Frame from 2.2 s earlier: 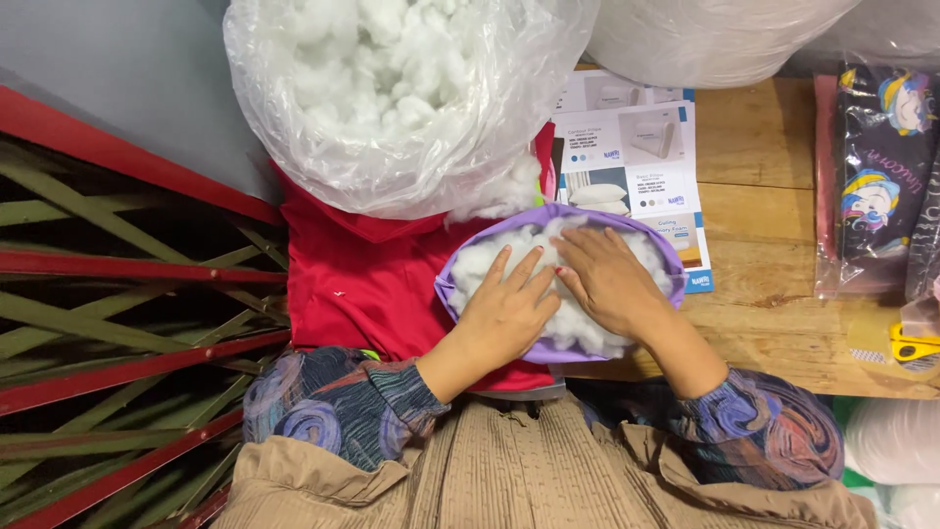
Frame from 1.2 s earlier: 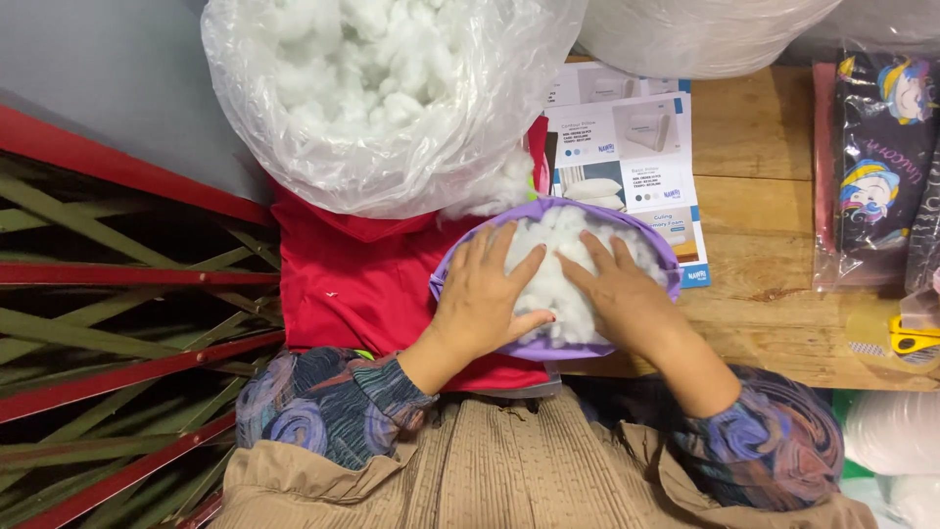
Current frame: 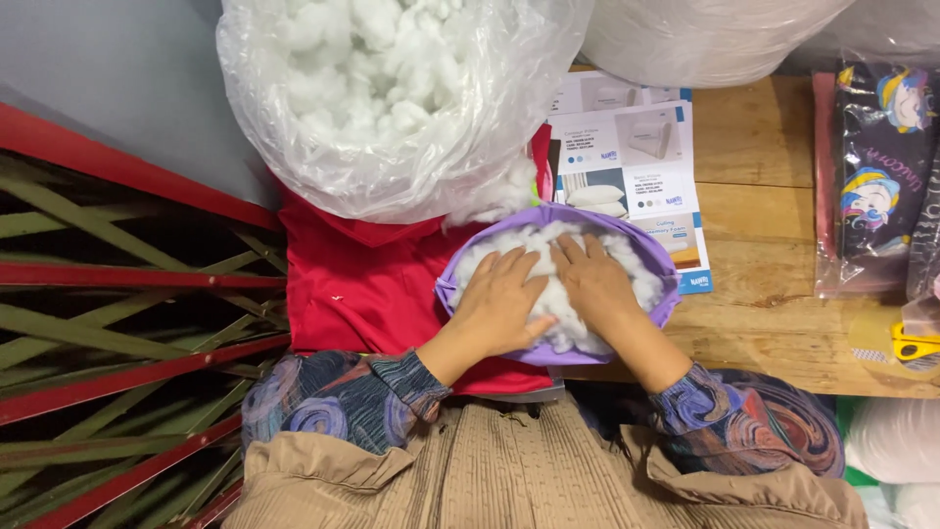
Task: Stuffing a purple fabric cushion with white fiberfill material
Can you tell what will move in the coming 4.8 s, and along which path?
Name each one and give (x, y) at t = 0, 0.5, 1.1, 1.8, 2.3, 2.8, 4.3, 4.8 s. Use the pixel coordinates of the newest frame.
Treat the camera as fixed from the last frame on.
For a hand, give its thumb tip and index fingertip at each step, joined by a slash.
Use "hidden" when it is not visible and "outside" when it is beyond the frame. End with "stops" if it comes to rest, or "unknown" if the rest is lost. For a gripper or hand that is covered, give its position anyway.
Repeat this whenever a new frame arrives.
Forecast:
left hand: (550, 323)/(541, 279) (542, 307)/(539, 251) (537, 309)/(536, 255) (544, 283)/(526, 237) (531, 333)/(522, 266) (533, 344)/(534, 254) (544, 335)/(556, 266) (490, 238)/(491, 208)
right hand: (563, 278)/(554, 248) (567, 297)/(552, 243) (588, 328)/(559, 274) (601, 298)/(573, 252) (536, 288)/(530, 257) (544, 336)/(543, 256) (599, 328)/(561, 269) (536, 220)/(531, 183)

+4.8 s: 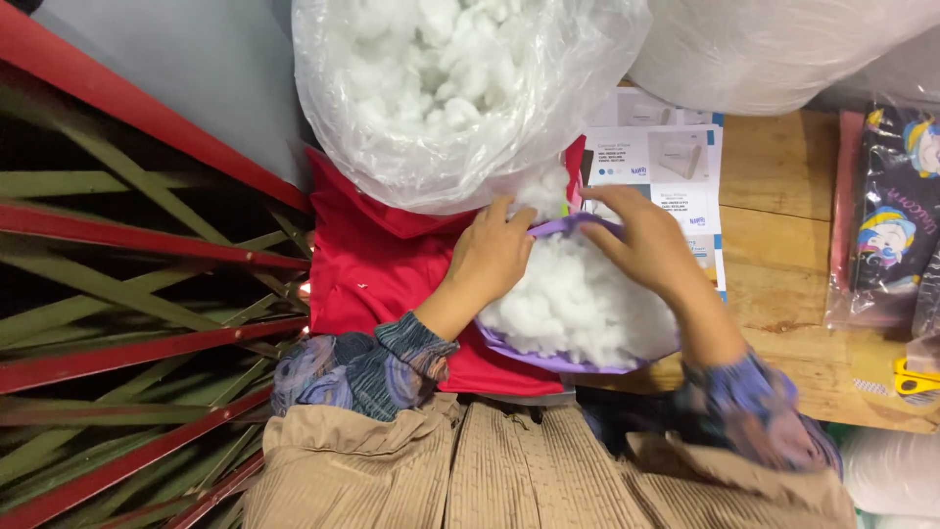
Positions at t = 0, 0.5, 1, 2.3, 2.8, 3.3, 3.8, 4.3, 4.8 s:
small clump of white fiberfill: (539, 197) (546, 206) (591, 287) (598, 285) (596, 283) (593, 283) (597, 284) (599, 286) (604, 282)
left hand: (530, 242)/(533, 213) (537, 242)/(529, 190) (582, 285)/(596, 255) (565, 267)/(561, 261) (585, 291)/(586, 262) (585, 320)/(589, 257) (575, 302)/(574, 279) (584, 313)/(592, 266) (574, 301)/(581, 278)
right hand: (582, 228)/(580, 192) (554, 224)/(557, 219) (591, 322)/(599, 260) (639, 303)/(644, 234) (606, 305)/(610, 280) (604, 316)/(623, 231) (627, 284)/(631, 257) (614, 314)/(631, 236) (636, 293)/(644, 273)

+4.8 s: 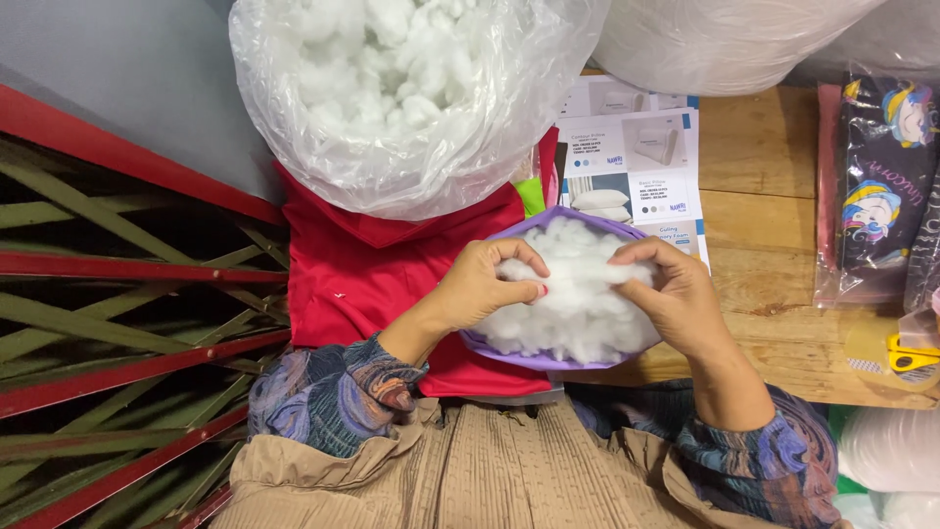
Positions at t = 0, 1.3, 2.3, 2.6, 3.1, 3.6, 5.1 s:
left hand: (541, 299)/(547, 275) (528, 326)/(538, 275) (533, 338)/(587, 278) (554, 331)/(572, 281) (556, 320)/(568, 269) (522, 320)/(519, 260) (578, 321)/(579, 260)
right hand: (607, 286)/(613, 265) (571, 335)/(549, 276) (592, 330)/(572, 280) (614, 297)/(586, 266) (606, 301)/(593, 257) (570, 321)/(547, 257) (575, 306)/(575, 261)

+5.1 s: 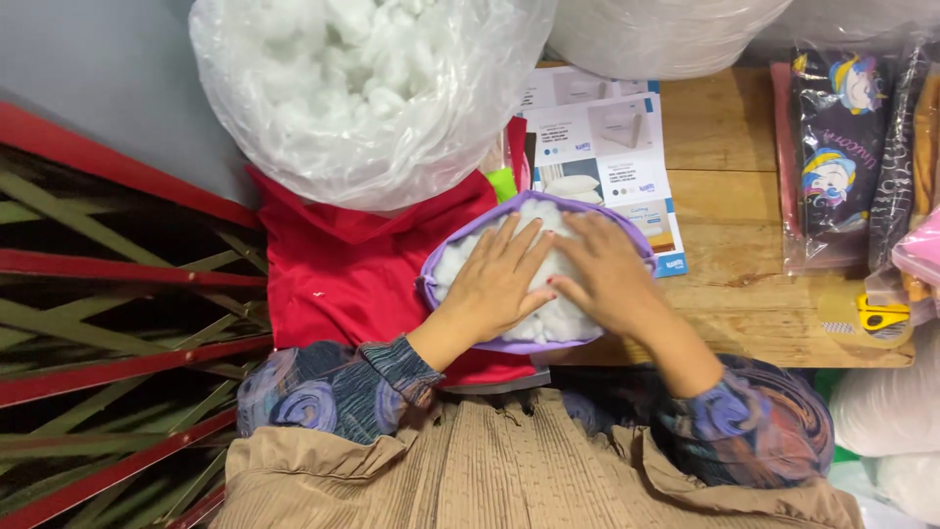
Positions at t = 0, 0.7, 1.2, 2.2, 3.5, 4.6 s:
left hand: (553, 292)/(549, 233) (561, 314)/(557, 231) (582, 289)/(596, 262) (498, 293)/(504, 253) (440, 246)/(440, 258) (503, 295)/(497, 257)
right hand: (550, 280)/(546, 236) (568, 279)/(552, 237) (626, 251)/(631, 248) (511, 293)/(509, 247) (472, 289)/(459, 265) (545, 290)/(539, 255)

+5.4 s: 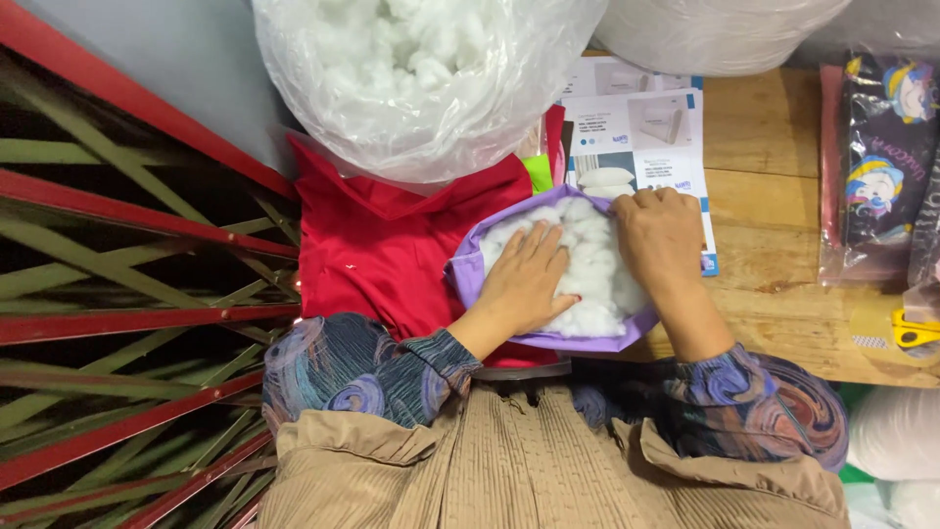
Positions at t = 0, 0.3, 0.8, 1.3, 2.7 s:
purple fabric cushion cover: (567, 269) (566, 269) (586, 259) (579, 258) (548, 251)
left hand: (575, 301)/(562, 248) (570, 303)/(557, 255) (601, 325)/(605, 295) (566, 238)/(570, 212) (416, 66)/(414, 40)
right hand: (620, 211)/(620, 207) (643, 211)/(638, 202) (590, 241)/(587, 226) (579, 241)/(575, 227) (474, 61)/(466, 32)

